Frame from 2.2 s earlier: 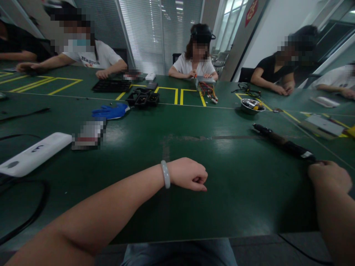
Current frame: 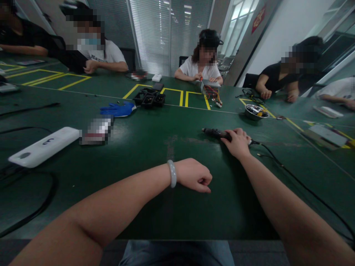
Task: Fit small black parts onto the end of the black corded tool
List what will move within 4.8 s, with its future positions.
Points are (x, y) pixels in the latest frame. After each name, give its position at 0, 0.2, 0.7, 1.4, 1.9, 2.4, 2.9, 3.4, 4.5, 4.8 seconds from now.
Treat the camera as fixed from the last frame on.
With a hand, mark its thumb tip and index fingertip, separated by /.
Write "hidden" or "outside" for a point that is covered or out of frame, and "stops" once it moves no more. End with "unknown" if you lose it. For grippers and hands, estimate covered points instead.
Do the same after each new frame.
black corded electric screwdriver: (226, 136) (203, 136) (178, 142) (170, 147) (169, 150) (166, 146) (164, 148) stops
left hand: (209, 193)/(203, 186) (209, 193)/(202, 186) (208, 165)/(205, 164) (201, 154)/(189, 144) (193, 161)/(189, 152) (197, 154)/(203, 144) (201, 157)/(201, 153) stops
right hand: (223, 138)/(226, 132) (201, 141)/(202, 133) (205, 138)/(204, 128) (215, 152)/(217, 153) (223, 137)/(223, 138) (211, 147)/(210, 148) (209, 157)/(207, 151) (216, 159)/(218, 159) (204, 157)/(206, 160) (203, 154)/(205, 160)

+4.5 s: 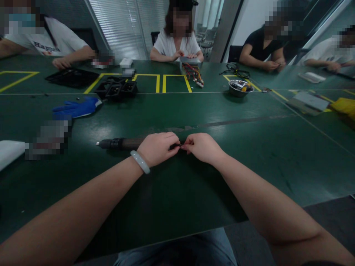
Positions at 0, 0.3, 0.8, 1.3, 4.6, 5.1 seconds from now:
black corded electric screwdriver: (138, 143) (137, 144) (137, 143) (138, 143) (280, 128) (195, 118)
left hand: (179, 148)/(178, 145) (178, 147)/(178, 146) (178, 147)/(177, 145) (179, 149)/(181, 139) (183, 179)/(190, 170) (183, 176)/(189, 169)
right hand: (182, 147)/(186, 150) (182, 144)/(184, 150) (184, 142)/(181, 134) (183, 143)/(181, 144) (275, 133)/(288, 126) (196, 123)/(197, 115)

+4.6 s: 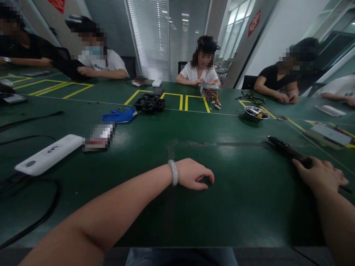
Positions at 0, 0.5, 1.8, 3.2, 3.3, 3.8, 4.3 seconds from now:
black corded electric screwdriver: (297, 156) (215, 137) (171, 153) (169, 151) stops
left hand: (206, 189)/(212, 183) (206, 186)/(211, 182) (197, 160)/(198, 148) (203, 157)/(203, 154) (203, 157)/(203, 154) (203, 157)/(202, 155) (203, 159)/(202, 158)
right hand: (292, 161)/(306, 155) (217, 141)/(217, 134) (224, 164)/(224, 164) (211, 158)/(210, 158) (211, 158)/(210, 159) (209, 157)/(208, 158) (209, 158)/(205, 155)

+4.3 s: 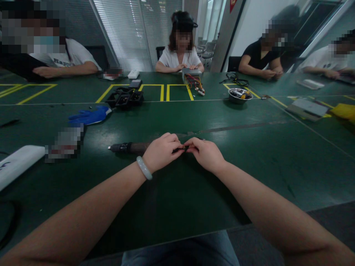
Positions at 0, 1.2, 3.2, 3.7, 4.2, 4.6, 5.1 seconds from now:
black corded electric screwdriver: (145, 148) (147, 147) (284, 128) (285, 128) (227, 131) (166, 134) (137, 152)
left hand: (182, 151)/(182, 149) (187, 181)/(178, 181) (186, 183)/(177, 181) (187, 183)/(177, 181) (187, 182)/(178, 181) (187, 183)/(178, 182) (188, 179)/(181, 177)
right hand: (190, 148)/(186, 146) (187, 149)/(185, 148) (294, 141)/(319, 132) (291, 134)/(312, 134) unknown

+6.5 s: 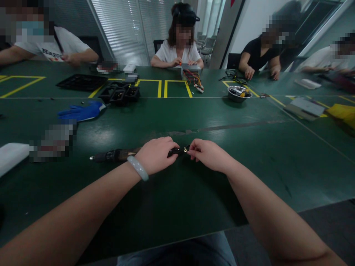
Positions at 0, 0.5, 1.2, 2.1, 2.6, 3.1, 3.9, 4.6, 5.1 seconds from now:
black corded electric screwdriver: (136, 154) (134, 154) (139, 160) (144, 148) (145, 148) (143, 148) (142, 149) (137, 147) (141, 147)
left hand: (178, 154)/(179, 148) (170, 156)/(171, 144) (183, 159)/(181, 151) (183, 156)/(184, 149) (190, 162)/(188, 159) (189, 157)/(192, 152) (187, 154)/(188, 149) (180, 143)/(177, 146) (185, 149)/(184, 149)
right hand: (190, 152)/(191, 153) (200, 140)/(202, 144) (211, 125)/(212, 129) (201, 145)/(202, 148) (191, 160)/(192, 152) (275, 237)/(305, 234) outside (231, 112)/(232, 113) (192, 138)/(190, 136)

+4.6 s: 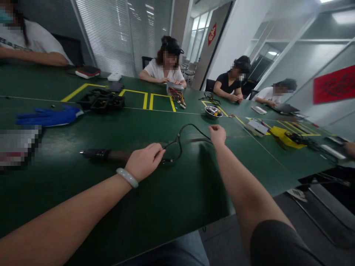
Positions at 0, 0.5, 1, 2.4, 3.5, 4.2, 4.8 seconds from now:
left hand: (164, 152)/(160, 155) (168, 157)/(167, 158) (167, 164)/(167, 159) (162, 159)/(163, 156) stops
right hand: (206, 128)/(207, 129) (175, 148)/(173, 146) (187, 162)/(188, 167) (168, 157)/(170, 157) (167, 156)/(168, 158) (167, 155)/(167, 157) (169, 155)/(167, 155)

